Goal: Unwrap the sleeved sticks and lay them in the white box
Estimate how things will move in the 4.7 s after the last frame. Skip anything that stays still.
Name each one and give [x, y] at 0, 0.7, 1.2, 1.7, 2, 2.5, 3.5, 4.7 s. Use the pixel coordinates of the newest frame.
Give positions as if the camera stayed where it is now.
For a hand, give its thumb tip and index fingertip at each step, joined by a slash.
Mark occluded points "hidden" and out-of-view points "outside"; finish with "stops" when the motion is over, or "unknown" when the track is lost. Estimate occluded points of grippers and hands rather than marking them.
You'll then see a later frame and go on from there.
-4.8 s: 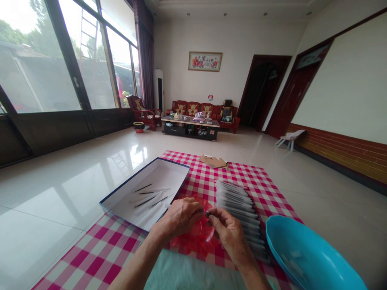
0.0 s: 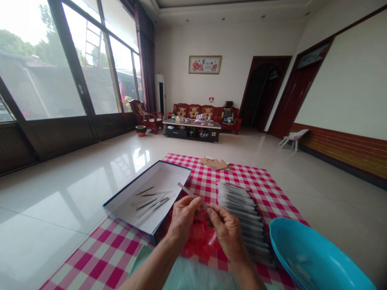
translucent white pen barrel: [191, 194] [211, 205] [214, 207] [212, 214] [211, 213] [214, 210] [213, 214] [158, 196]
small translucent end cap: [180, 184] [201, 195] [218, 203] [217, 211] [217, 210] [219, 208] [218, 209] hidden
left hand: [201, 198]/[201, 204] [208, 211]/[212, 204] [211, 212]/[215, 207] [215, 211]/[213, 226] [217, 215]/[216, 220] [214, 212]/[220, 216] [216, 211]/[211, 228] [158, 199]/[161, 197]
right hand: [209, 210]/[205, 207] [221, 206]/[219, 207] [221, 204]/[216, 202] stops

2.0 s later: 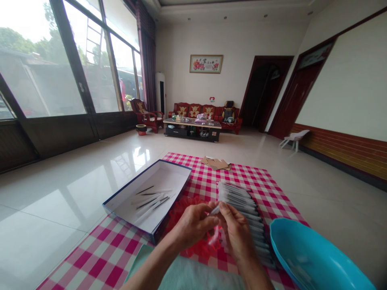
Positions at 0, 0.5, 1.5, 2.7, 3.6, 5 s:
translucent white pen barrel: [212, 213] [215, 210] [213, 214] [158, 195] hidden hidden
translucent white pen barrel: hidden hidden hidden [245, 258] [231, 252] [216, 220]
left hand: [217, 215]/[216, 220] [215, 212]/[220, 216] [216, 211]/[211, 228] [158, 198]/[161, 197] [165, 194]/[165, 191] [215, 214]/[219, 215]

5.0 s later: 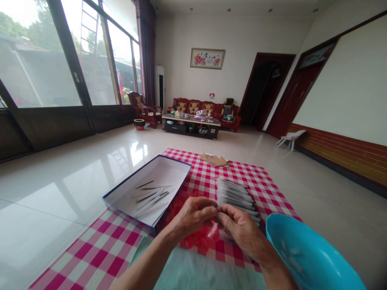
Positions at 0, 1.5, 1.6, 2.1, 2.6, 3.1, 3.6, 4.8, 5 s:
translucent white pen barrel: [216, 214] [188, 206] [188, 207] [186, 207] [186, 204] stops
small translucent end cap: hidden [173, 206] [173, 208] [171, 208] [169, 205] [172, 199] stops
small black pen tip: hidden [215, 205] [215, 206] [213, 204] [212, 204] [213, 204] [212, 204] [209, 206] [208, 209]
left hand: [217, 209]/[219, 210] [210, 206]/[210, 210] [210, 207]/[209, 211] [209, 205]/[208, 209] [209, 204]/[209, 204] [209, 203]/[209, 207] [209, 204]/[208, 208] stops
right hand: [220, 213]/[213, 213] [218, 202]/[216, 210] [218, 203]/[216, 209] [216, 204]/[212, 206] [216, 203]/[211, 205] [217, 203]/[211, 205] [215, 204]/[211, 207] [210, 210]/[207, 208] [209, 210]/[207, 210]

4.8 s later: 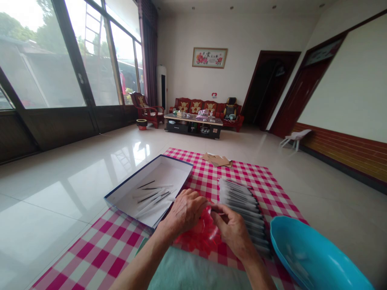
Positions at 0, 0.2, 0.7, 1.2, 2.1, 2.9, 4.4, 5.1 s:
translucent white pen barrel: [189, 202] [189, 204] [190, 204] [185, 206] [179, 208] hidden [223, 202] hidden
thin dark pen refill: hidden hidden hidden [215, 206] [212, 205] [173, 196] [158, 213] [158, 213]
small translucent end cap: [172, 199] [173, 200] [173, 201] [168, 206] [163, 207] hidden [243, 201] hidden
left hand: [207, 204]/[208, 207] [208, 205]/[207, 210] [211, 208]/[209, 211] [206, 207]/[205, 213] [207, 208]/[206, 214] [209, 207]/[212, 208] [209, 204]/[210, 207] [212, 212]/[222, 207]
right hand: [212, 212]/[209, 209] [210, 212]/[209, 211] [214, 208]/[212, 209] [227, 203]/[224, 201] [220, 206]/[218, 203] [190, 201]/[191, 203] [227, 201]/[224, 198] [217, 210]/[210, 211]

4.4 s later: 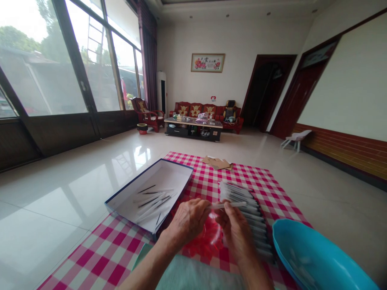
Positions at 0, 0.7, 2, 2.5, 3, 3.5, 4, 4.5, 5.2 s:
translucent white pen barrel: [224, 205] hidden [217, 210] [215, 214] [216, 210] [216, 214] [218, 210] [189, 191] [166, 192]
small translucent end cap: [244, 204] hidden hidden [220, 210] [220, 208] [221, 212] [222, 208] [257, 196] hidden
left hand: [209, 208]/[211, 210] [213, 215]/[222, 210] [214, 215]/[217, 210] [218, 213]/[210, 231] [215, 213]/[218, 208] [219, 215]/[214, 228] [216, 212]/[218, 215] [191, 194]/[193, 196] [170, 196]/[171, 192]
right hand: [228, 204]/[225, 201] [217, 214]/[211, 214] [221, 206]/[220, 206] [223, 207]/[219, 204] [224, 204]/[221, 203] [225, 208]/[221, 203] [229, 203]/[226, 201] [259, 199]/[258, 196] [275, 248]/[269, 243]

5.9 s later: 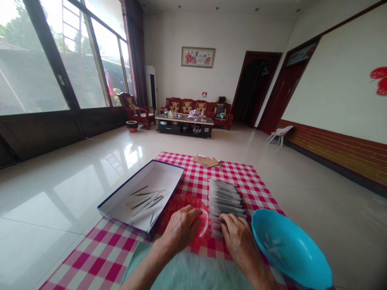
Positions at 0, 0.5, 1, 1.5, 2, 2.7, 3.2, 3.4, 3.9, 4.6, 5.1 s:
translucent white pen barrel: [220, 226] [207, 203] [201, 198] [181, 201] [178, 202] [177, 199] [177, 199] [176, 199] [177, 200] [176, 201] [164, 198]
small black pen tip: hidden hidden hidden [205, 206] [201, 206] [199, 208] [198, 208] [198, 208] [199, 208] [199, 209] [194, 215]
left hand: [199, 219]/[203, 216] [201, 199]/[202, 202] [199, 202]/[201, 200] [202, 207]/[200, 210] [198, 207]/[197, 211] [197, 205]/[193, 212] [197, 206]/[193, 213] [197, 207]/[193, 212] [196, 207]/[194, 213] [195, 207]/[191, 214] [187, 200]/[185, 206]
right hand: [224, 224]/[218, 221] [217, 211]/[211, 208] [213, 204]/[213, 203] [206, 205]/[205, 210] [203, 207]/[201, 205] [202, 207]/[199, 210] [202, 207]/[198, 212] [199, 209]/[198, 205] [200, 208]/[199, 205] [201, 210]/[200, 210] [197, 218]/[192, 218]

